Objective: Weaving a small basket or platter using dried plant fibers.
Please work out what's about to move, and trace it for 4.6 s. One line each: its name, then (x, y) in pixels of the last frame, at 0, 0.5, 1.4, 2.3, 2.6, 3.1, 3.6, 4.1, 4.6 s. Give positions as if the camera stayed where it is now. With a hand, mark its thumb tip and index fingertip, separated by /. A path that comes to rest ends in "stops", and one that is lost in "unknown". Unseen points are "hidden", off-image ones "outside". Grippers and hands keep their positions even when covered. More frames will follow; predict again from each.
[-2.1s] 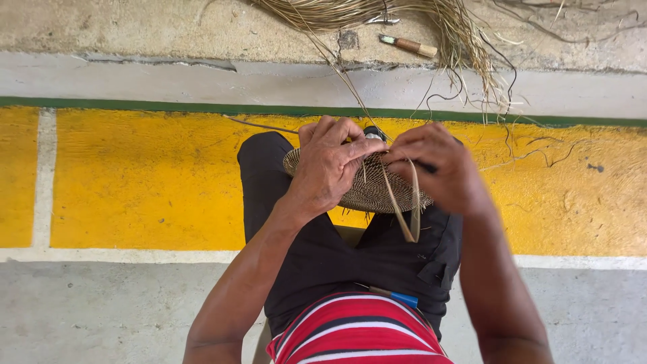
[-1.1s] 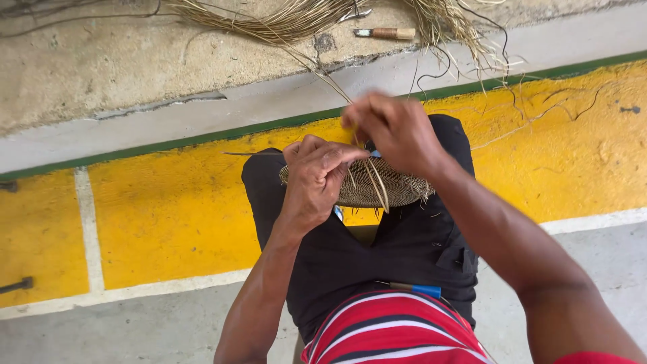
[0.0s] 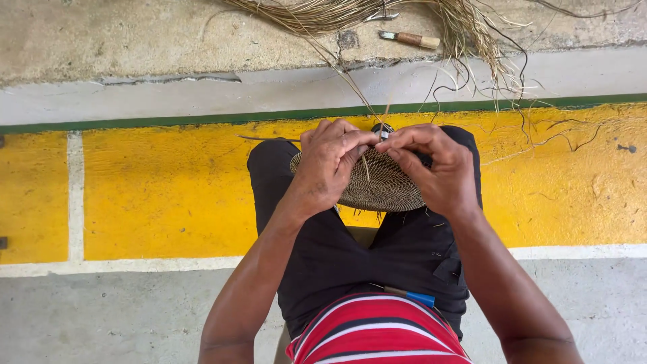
round woven fiber platter: (368, 180) (367, 182) (375, 180) (375, 175) (369, 178) (365, 180) (369, 179) (382, 179) (384, 178)
thin pale weaving strand: (385, 117) (414, 126) (384, 169) (400, 72) (377, 89) (410, 104) (388, 183) (382, 101) (370, 115)
right hand: (393, 151)/(397, 145) (384, 159)/(386, 155) (390, 120)/(381, 106) outside/(486, 11) (383, 143)/(388, 131) (386, 148)/(388, 145) (391, 162)/(383, 150) (397, 63)/(394, 70) (378, 33)/(396, 66)

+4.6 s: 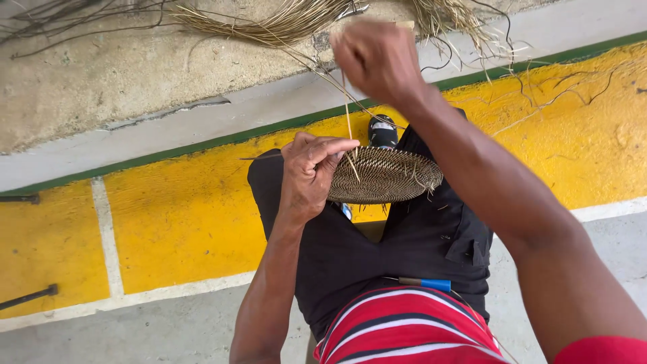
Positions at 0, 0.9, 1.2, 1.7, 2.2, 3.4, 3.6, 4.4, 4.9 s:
round woven fiber platter: (368, 175) (361, 177) (356, 195) (358, 196) (369, 196) (367, 184) (366, 182) (362, 183) (361, 183)
thin pale weaving strand: (348, 116) (363, 109) (373, 190) (434, 134) (382, 174) (399, 112) (426, 159) (424, 110) (433, 129)
left hand: (348, 151)/(354, 141) (348, 161)/(343, 153) (361, 221)/(354, 206) (327, 230)/(320, 212) (374, 230)/(384, 201) (369, 162)/(374, 158) (361, 165)/(375, 150) (361, 157)/(381, 145) (360, 158)/(380, 145)
right hand: (339, 37)/(363, 65) (400, 172)/(392, 161) (408, 221)/(405, 201) (407, 231)/(394, 220) (408, 209)/(389, 197) (382, 119)/(381, 121) (395, 119)/(390, 116) (405, 159)/(411, 156) (399, 155)/(401, 157)

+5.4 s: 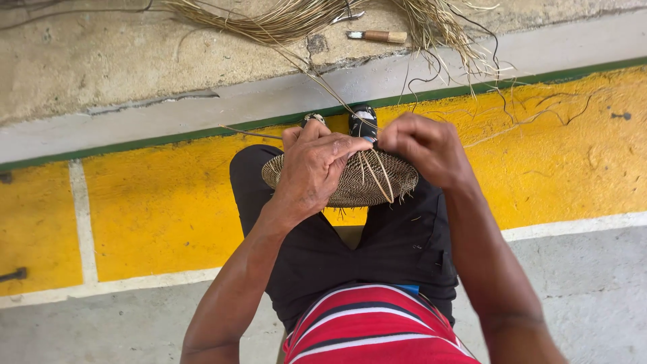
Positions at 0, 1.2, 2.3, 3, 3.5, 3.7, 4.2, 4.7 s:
thin pale weaving strand: (382, 178) (370, 96) (396, 150) (354, 128) (354, 95) (367, 87) (384, 94) (392, 110)
left hand: (355, 156)/(370, 145) (351, 154)/(364, 146) (347, 155)/(364, 142) (345, 152)/(360, 145) (348, 151)/(358, 142) (346, 146)/(349, 123) (340, 150)/(355, 141) (339, 152)/(356, 140)
right hand: (381, 147)/(373, 134) outside/(368, 12) (364, 166)/(362, 155) (370, 110)/(361, 92) outside/(377, 23) outside/(383, 6) (370, 153)/(375, 144) (370, 149)/(374, 147)

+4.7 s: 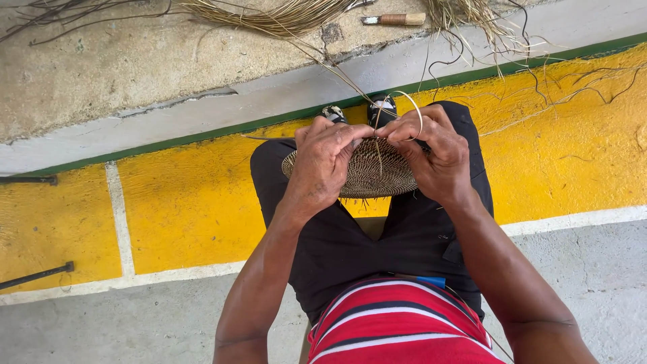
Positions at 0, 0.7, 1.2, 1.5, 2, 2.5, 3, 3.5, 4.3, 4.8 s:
round woven fiber platter: (362, 169) (366, 168) (367, 167) (371, 166) (368, 166) (365, 166) (365, 171) (376, 164) (375, 161) (370, 167)
thin pale weaving strand: (409, 98) (381, 170) (412, 126) (364, 99) (393, 91) (397, 100) (381, 142) (367, 115) (361, 89) (378, 79)
right hand: (388, 141)/(392, 138) (374, 137)/(366, 131) (376, 122)/(373, 118) (368, 15)/(383, 45) (411, 107)/(408, 106) (382, 143)/(388, 133) (377, 148)/(377, 145) (371, 116)/(368, 111) (371, 6)/(378, 28) (381, 134)/(384, 113)

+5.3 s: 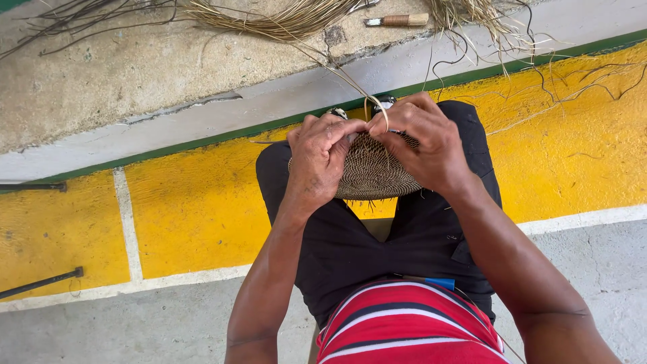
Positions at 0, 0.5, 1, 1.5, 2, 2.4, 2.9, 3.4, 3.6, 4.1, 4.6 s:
round woven fiber platter: (366, 168) (372, 168) (373, 159) (373, 161) (368, 166) (368, 166) (354, 177) (360, 172) (368, 172) (371, 170) (379, 176)
thin pale weaving strand: (378, 105) (367, 154) (408, 103) (361, 85) (380, 82) (384, 92) (382, 151) (362, 117) (408, 99) (374, 107) (436, 106)
left hand: (357, 134)/(365, 123) (360, 141)/(367, 131) (363, 123)/(375, 116) (359, 129)/(363, 117) (352, 131)/(362, 119) (356, 131)/(365, 118) (354, 142)/(365, 133) (357, 135)/(366, 129) (362, 134)/(371, 129) (355, 137)/(364, 129) (386, 135)/(398, 125)
right hand: (376, 135)/(376, 125) (369, 126)/(362, 119) (372, 97)/(375, 99) (346, 33)/(369, 56) (377, 131)/(374, 118) (377, 133)/(375, 122) (385, 132)/(379, 126) (382, 62)/(371, 55) (369, 96)/(378, 108) (387, 90)/(379, 90) (422, 144)/(428, 132)

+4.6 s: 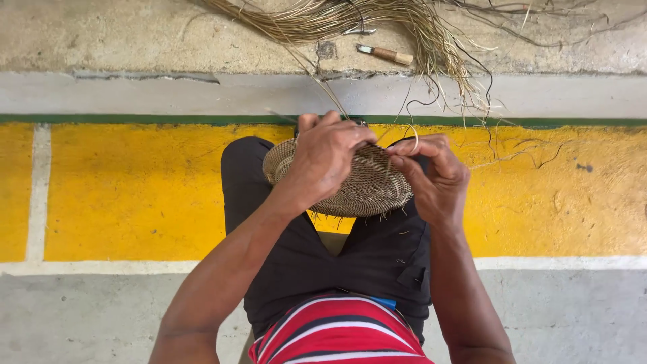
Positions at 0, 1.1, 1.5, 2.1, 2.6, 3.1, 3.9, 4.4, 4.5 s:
thin pale weaving strand: (412, 129) (395, 141) (397, 145) (374, 196) (366, 138) (351, 138) (385, 147) stops
left hand: (361, 145)/(374, 138) (358, 149)/(370, 140) (360, 153)/(371, 141) (348, 180)/(373, 168) (351, 169)/(366, 160) (357, 160)/(356, 156) (347, 151)/(361, 134) (348, 154)/(362, 141) (348, 152)/(363, 141)
right hand: (392, 161)/(401, 151) (367, 155)/(373, 147) (368, 158)/(374, 151) (372, 171)/(359, 159) (388, 110)/(385, 109) (354, 84)/(368, 103) (370, 176)/(372, 166) (365, 165)/(370, 159) (362, 163)/(367, 159)

